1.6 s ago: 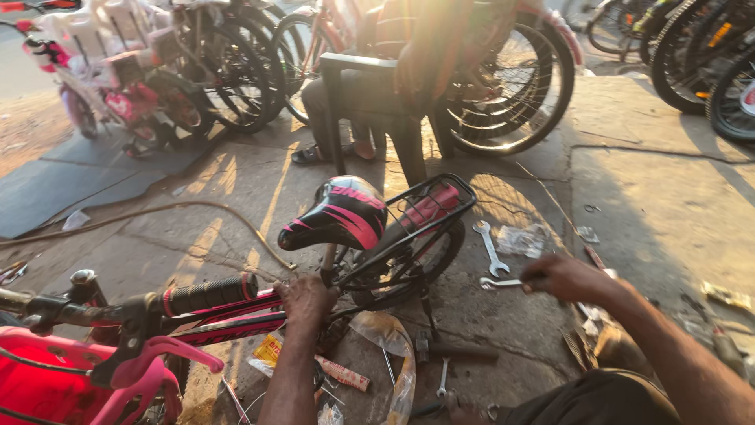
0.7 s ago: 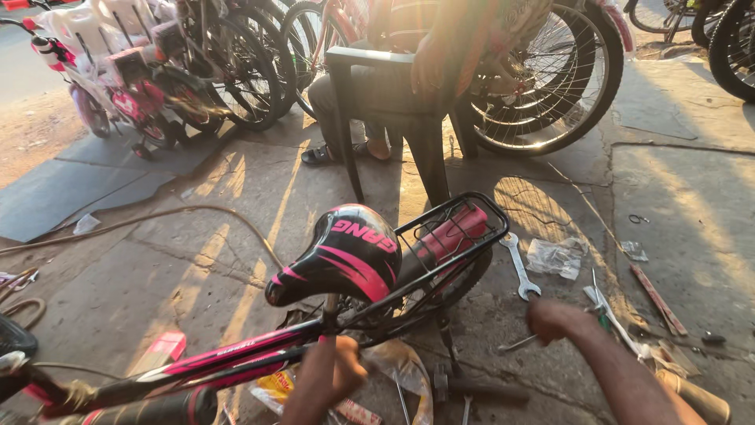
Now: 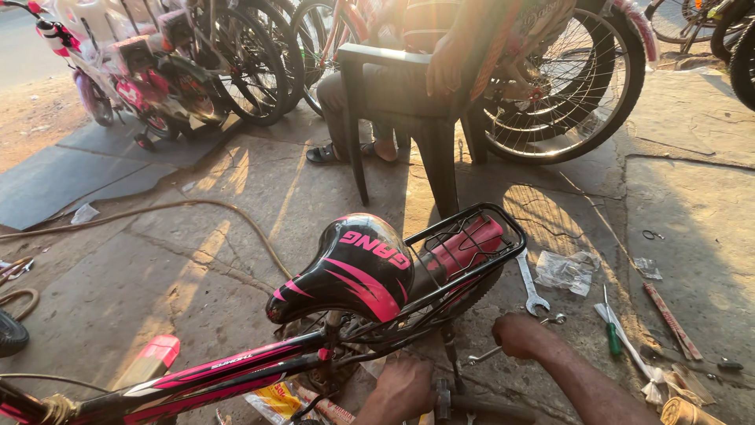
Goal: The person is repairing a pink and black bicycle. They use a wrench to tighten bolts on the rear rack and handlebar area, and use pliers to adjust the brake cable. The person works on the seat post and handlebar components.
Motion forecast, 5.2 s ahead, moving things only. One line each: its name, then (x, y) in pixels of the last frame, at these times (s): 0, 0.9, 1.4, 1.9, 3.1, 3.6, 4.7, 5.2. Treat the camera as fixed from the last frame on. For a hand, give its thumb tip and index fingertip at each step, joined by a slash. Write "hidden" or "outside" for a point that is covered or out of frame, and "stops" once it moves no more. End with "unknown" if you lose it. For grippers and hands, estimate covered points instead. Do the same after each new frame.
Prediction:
pink and black child's bicycle: (295, 354) (293, 350) (294, 361) (305, 365) (320, 351) (306, 351) (296, 377) (283, 370)
silver ring wrench: (517, 340) (513, 337) (512, 331) (503, 317) hidden (498, 259) hidden (499, 259)
left hand: (432, 394)/(421, 380) (430, 390)/(416, 376) (426, 402)/(414, 392) (421, 377)/(412, 343) (448, 316)/(430, 305) (444, 319)/(427, 308) (447, 327)/(426, 322) (448, 328)/(425, 329)
right hand: (510, 342)/(503, 343) (511, 338)/(503, 341) (507, 335)/(502, 334) (494, 329)/(492, 326) (505, 309)/(509, 316) (489, 307)/(489, 304) (491, 319)/(494, 308) (487, 318)/(507, 313)

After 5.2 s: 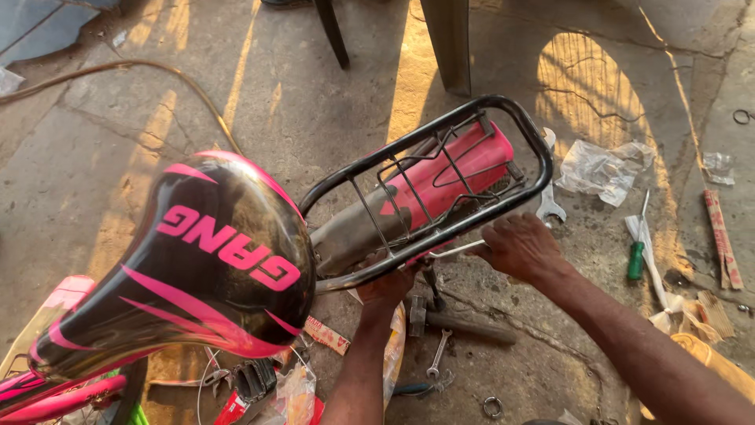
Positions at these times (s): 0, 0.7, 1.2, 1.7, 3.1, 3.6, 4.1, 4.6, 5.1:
pink and black child's bicycle: (218, 313) (226, 315) (219, 319) outside (189, 329) (210, 315) (207, 323) (208, 326) (200, 321)
silver ring wrench: (472, 247) (473, 271) (474, 287) (507, 342) stops
left hand: (424, 258)/(397, 257) (408, 264)/(385, 243) (380, 303)/(370, 274) (122, 336)/(78, 328) (227, 320)/(215, 320) (240, 329)/(223, 318) (239, 318)/(225, 305) (233, 315)/(229, 314) (233, 320)/(233, 317)
right hand: (471, 253)/(499, 246) (484, 250)/(491, 253) (470, 297)/(485, 287) (406, 321)/(414, 302) (259, 369)/(282, 341) (347, 335)/(345, 323) (318, 342)/(320, 327) (329, 348)/(327, 330) (324, 354)/(315, 336)

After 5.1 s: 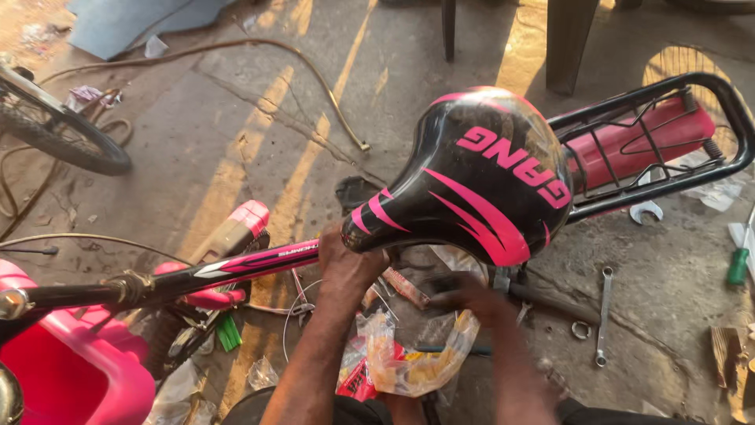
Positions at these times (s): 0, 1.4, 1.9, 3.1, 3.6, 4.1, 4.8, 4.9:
pink and black child's bicycle: (342, 246) (352, 247) (353, 253) stops
left hand: (383, 242)/(382, 239) (388, 239)/(381, 233) (380, 252)/(375, 247) (375, 254)/(365, 250) (379, 258)/(372, 249) (381, 252)/(376, 245) (382, 247)/(375, 240) (383, 247)/(379, 238)
right hand: (436, 300)/(424, 286) (388, 321)/(403, 309) (372, 331)/(385, 342) (376, 316)/(375, 313) (420, 308)/(424, 292) (381, 316)/(378, 308) (438, 308)/(426, 296) (386, 324)/(380, 316)

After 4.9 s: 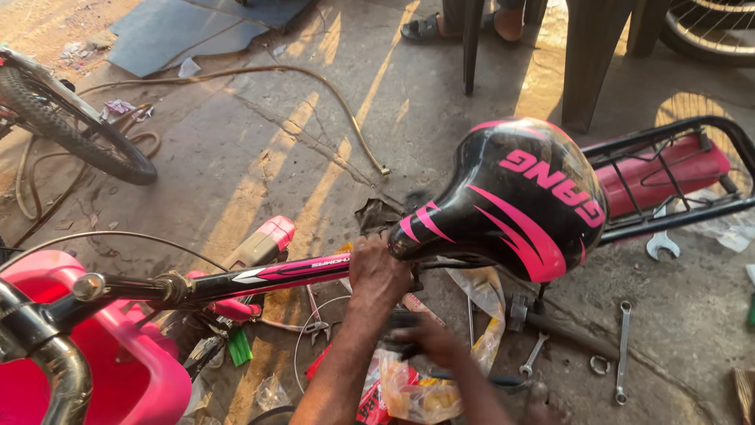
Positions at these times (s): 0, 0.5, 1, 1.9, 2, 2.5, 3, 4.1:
pink and black child's bicycle: (377, 262) (374, 256) (374, 254) (327, 267) (342, 263) (347, 266) (373, 246) (417, 272)
left hand: (405, 258)/(402, 249) (400, 259)/(393, 257) (401, 252)/(397, 238) outside/(213, 319) outside/(198, 314) outside/(235, 347) outside (418, 338)/(357, 311)
right hand: (399, 337)/(393, 330) (440, 313)/(466, 296) (583, 220)/(587, 215) (528, 201)/(540, 186) (528, 202)/(535, 188) (524, 202)/(534, 173) (501, 220)/(511, 174) (452, 238)/(445, 214)

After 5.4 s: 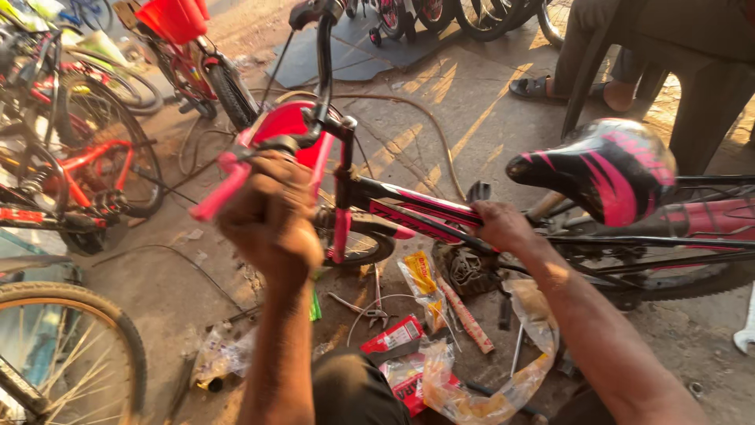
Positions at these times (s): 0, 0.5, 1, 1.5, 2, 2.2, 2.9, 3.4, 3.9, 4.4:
pink and black child's bicycle: (472, 224) (476, 217) (470, 207) (439, 200) (490, 203) (524, 222) (532, 216) (516, 206) (517, 203) (525, 205)
left hand: (304, 171)/(300, 212) (337, 145)/(335, 195) (406, 179)/(372, 178) (378, 162)/(352, 173) (392, 208)/(378, 210) (428, 231)/(409, 233) (431, 198)/(411, 194) (428, 198)/(407, 189) (438, 208)/(416, 197) (452, 216)/(429, 201)
right hand: (470, 229)/(474, 213) (484, 227)/(485, 202) (476, 219)/(477, 196) (446, 210)/(454, 196) (509, 213)/(507, 202) (545, 234)/(542, 221) (419, 169)/(430, 132) (423, 181)/(428, 145) (425, 186)/(431, 152) (425, 188)/(432, 155)

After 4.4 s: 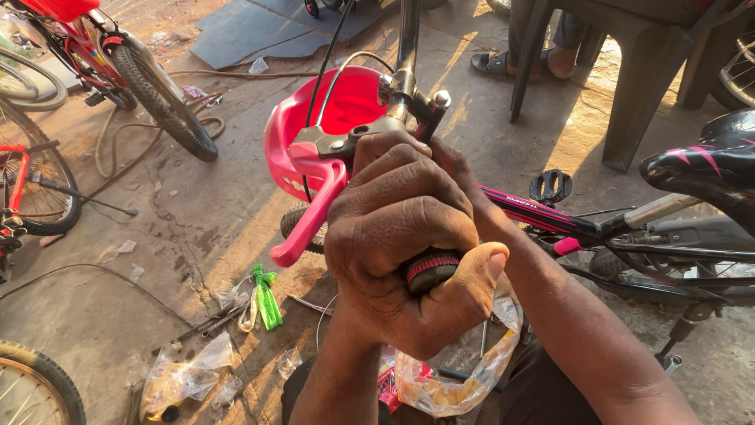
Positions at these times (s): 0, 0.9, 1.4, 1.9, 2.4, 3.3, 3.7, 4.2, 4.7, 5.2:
pink and black child's bicycle: (540, 218) (562, 225) (548, 223) (538, 231) (529, 248) (524, 253) (536, 244) (551, 251) (526, 248) (567, 254)
left hand: (490, 264)/(461, 250) (274, 116)/(292, 133) (695, 242)/(688, 235) (334, 231)/(341, 230) (335, 249)/(355, 252) (551, 249)/(527, 261) (359, 202)/(354, 203) (526, 293)/(502, 276) (420, 208)/(414, 198) (569, 351)/(533, 267)
right hand: (409, 197)/(413, 158) (419, 182)/(425, 148) (422, 185)/(427, 161) (385, 173)/(395, 135) (403, 196)/(409, 152) (412, 192)/(417, 159) (410, 187)/(415, 152) (399, 184)/(406, 162) (446, 202)/(454, 179) (463, 224)/(463, 194)

